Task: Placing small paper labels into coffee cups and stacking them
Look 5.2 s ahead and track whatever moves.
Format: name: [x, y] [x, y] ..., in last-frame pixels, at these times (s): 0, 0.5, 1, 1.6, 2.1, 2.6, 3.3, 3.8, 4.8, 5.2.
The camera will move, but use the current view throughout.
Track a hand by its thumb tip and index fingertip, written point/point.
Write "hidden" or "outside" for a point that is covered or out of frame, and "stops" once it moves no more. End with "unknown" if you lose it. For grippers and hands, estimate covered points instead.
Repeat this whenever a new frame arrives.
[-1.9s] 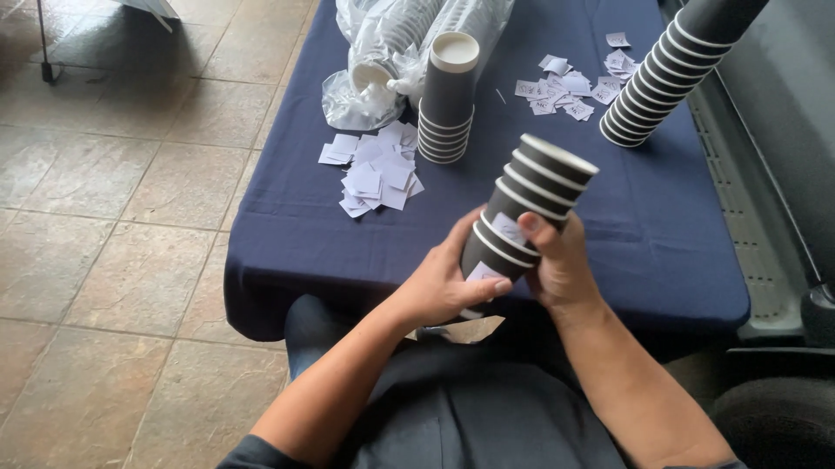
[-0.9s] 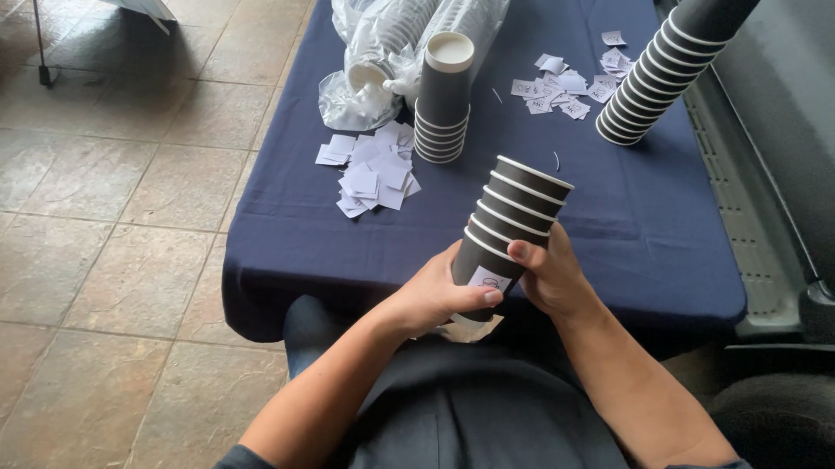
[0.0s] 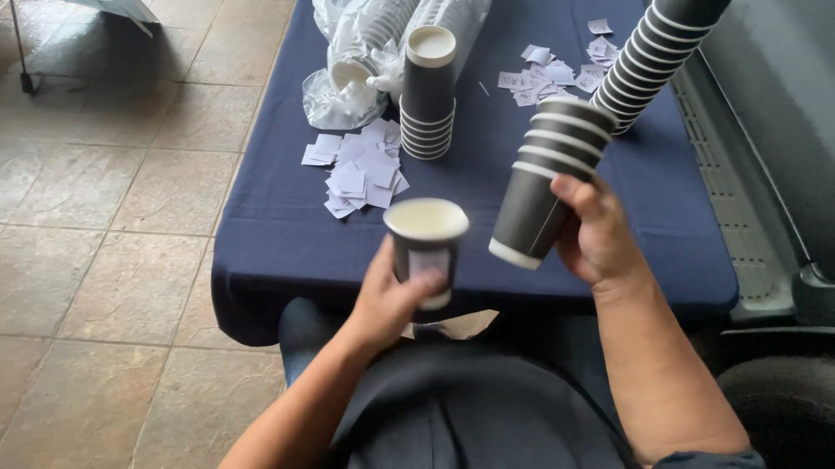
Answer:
short stack of black paper cups: [551, 182] [471, 229] [415, 162] [425, 157] [406, 146] stops
single black paper cup with label: [425, 250] [431, 169] hidden hidden hidden hidden hidden hidden hidden hidden
small white printed label: hidden hidden hidden [510, 81] [513, 90] [488, 211] stops
left hand: [450, 278]/[434, 240] [456, 199]/[435, 157] [445, 190]/[398, 134] [447, 201]/[394, 139] [431, 191]/[349, 140] [472, 221]/[477, 222] [480, 219]/[485, 213] [488, 222]/[488, 216] stops
right hand: [548, 174]/[542, 157] [447, 268]/[477, 187] [495, 137]/[505, 114] [503, 86]/[509, 73] [511, 93]/[514, 87] [499, 213]/[487, 207] [487, 220]/[491, 216] stops

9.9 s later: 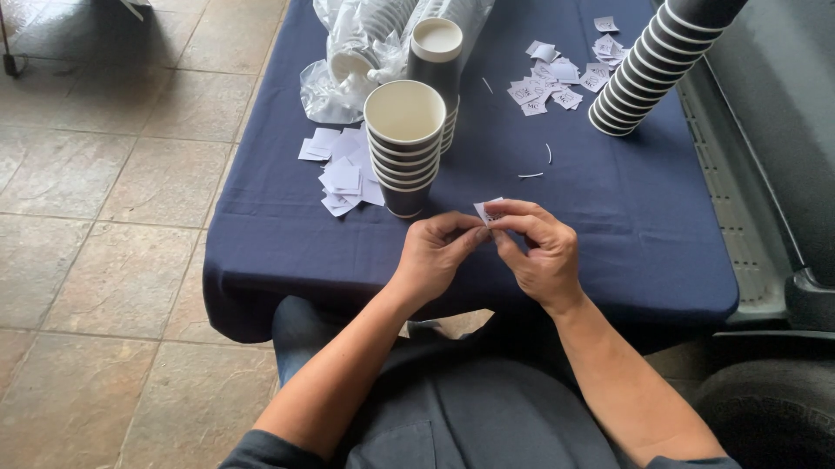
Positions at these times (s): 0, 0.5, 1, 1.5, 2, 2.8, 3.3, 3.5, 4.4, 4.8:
small white printed label: [488, 211] [490, 211] [490, 211] [490, 211] [494, 210] [495, 210] [495, 211] [495, 211] [494, 212] [505, 209]

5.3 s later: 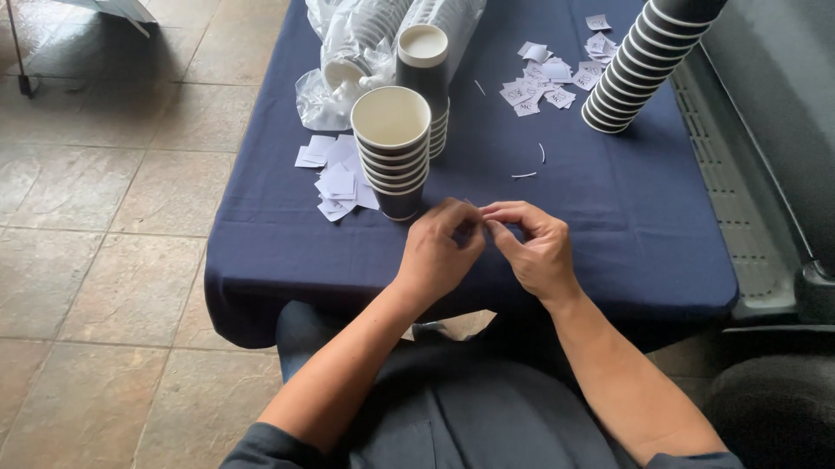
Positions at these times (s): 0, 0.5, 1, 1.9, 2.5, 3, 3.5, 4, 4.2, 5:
short stack of black paper cups: [393, 152] [393, 152] [393, 152] [393, 152] [403, 148] [395, 174] [402, 178] [408, 185] stops
small white printed label: [484, 212] [524, 196] [520, 194] [456, 251] [492, 211] [499, 202] stops
left hand: [479, 228]/[481, 222] [451, 254]/[452, 249] [324, 200]/[326, 195] [448, 269]/[452, 241] [430, 199]/[389, 151] [365, 181]/[418, 185] [395, 193]/[412, 175] [431, 221]/[421, 189] [395, 198]/[411, 173] [427, 213]/[411, 180]
right hand: [484, 225]/[484, 219] [544, 197]/[539, 199] [543, 197]/[540, 199] [460, 240]/[458, 236] [511, 219]/[510, 213] [518, 218]/[517, 205] [524, 220]/[520, 206] stops

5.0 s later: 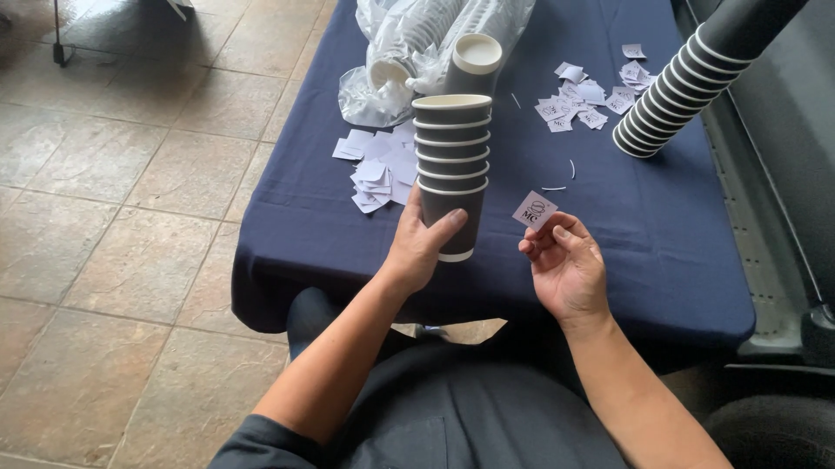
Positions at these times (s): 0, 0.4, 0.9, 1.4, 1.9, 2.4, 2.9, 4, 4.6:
short stack of black paper cups: [453, 177] [458, 181] [464, 182] [464, 185] [482, 192] [484, 193] [509, 203] [504, 188] [499, 212]
small white printed label: [534, 211] [536, 217] [483, 233] [480, 228] [468, 238] [463, 239] [481, 248] [444, 242] [476, 265]
left hand: [466, 211]/[451, 179] [485, 220]/[460, 188] [457, 202]/[455, 190] [479, 222]/[458, 192] [467, 219]/[467, 185] [483, 230]/[471, 199] [500, 251]/[479, 191] [444, 219]/[484, 208] [477, 251]/[473, 208]
right hand: [558, 230]/[553, 216] [555, 228]/[551, 218] [499, 229]/[500, 233] [487, 223]/[491, 231] [471, 229]/[493, 183] [476, 234]/[487, 191] [479, 211]/[498, 173] [511, 202]/[512, 141] [489, 218]/[487, 177]

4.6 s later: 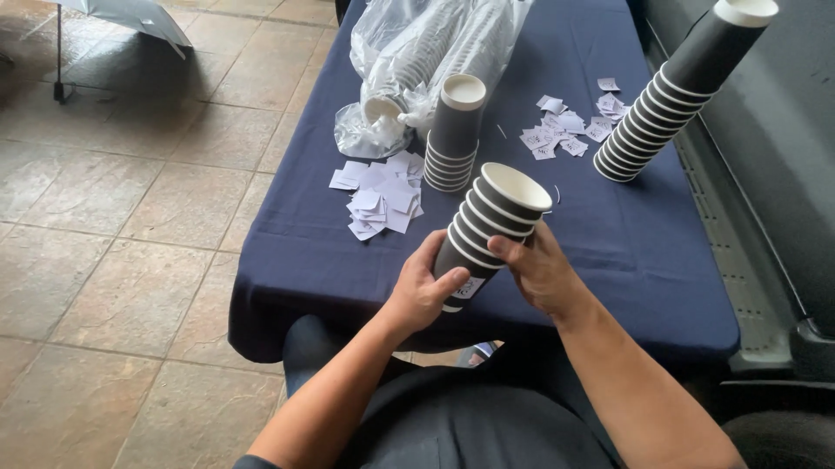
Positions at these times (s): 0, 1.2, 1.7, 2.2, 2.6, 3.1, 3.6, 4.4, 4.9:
short stack of black paper cups: [488, 234] [535, 46] [464, 69] stops
small white printed label: [468, 285] [541, 55] [464, 70] stops
tall stack of black paper cups: [676, 94] [676, 94] [677, 93] [681, 104] [490, 204] [427, 207] [426, 212] [395, 225] [464, 173]
small stack of plain black paper cups: hidden hidden hidden hidden hidden hidden hidden [532, 213] [695, 160]
left hand: [469, 272]/[464, 232] [512, 106]/[488, 33] [480, 126]/[444, 92] [490, 189]/[467, 135] [431, 266]/[431, 190] [374, 239]/[389, 182] [404, 250]/[409, 185] [399, 261]/[402, 197] [482, 220]/[441, 155]
right hand: [479, 240]/[475, 202] [555, 34]/outside [643, 102]/[739, 94] [589, 134]/[633, 113] [509, 216]/[498, 194] [568, 133]/[572, 126] [445, 205]/[454, 184] [493, 237]/[489, 188] [630, 199]/[627, 176]

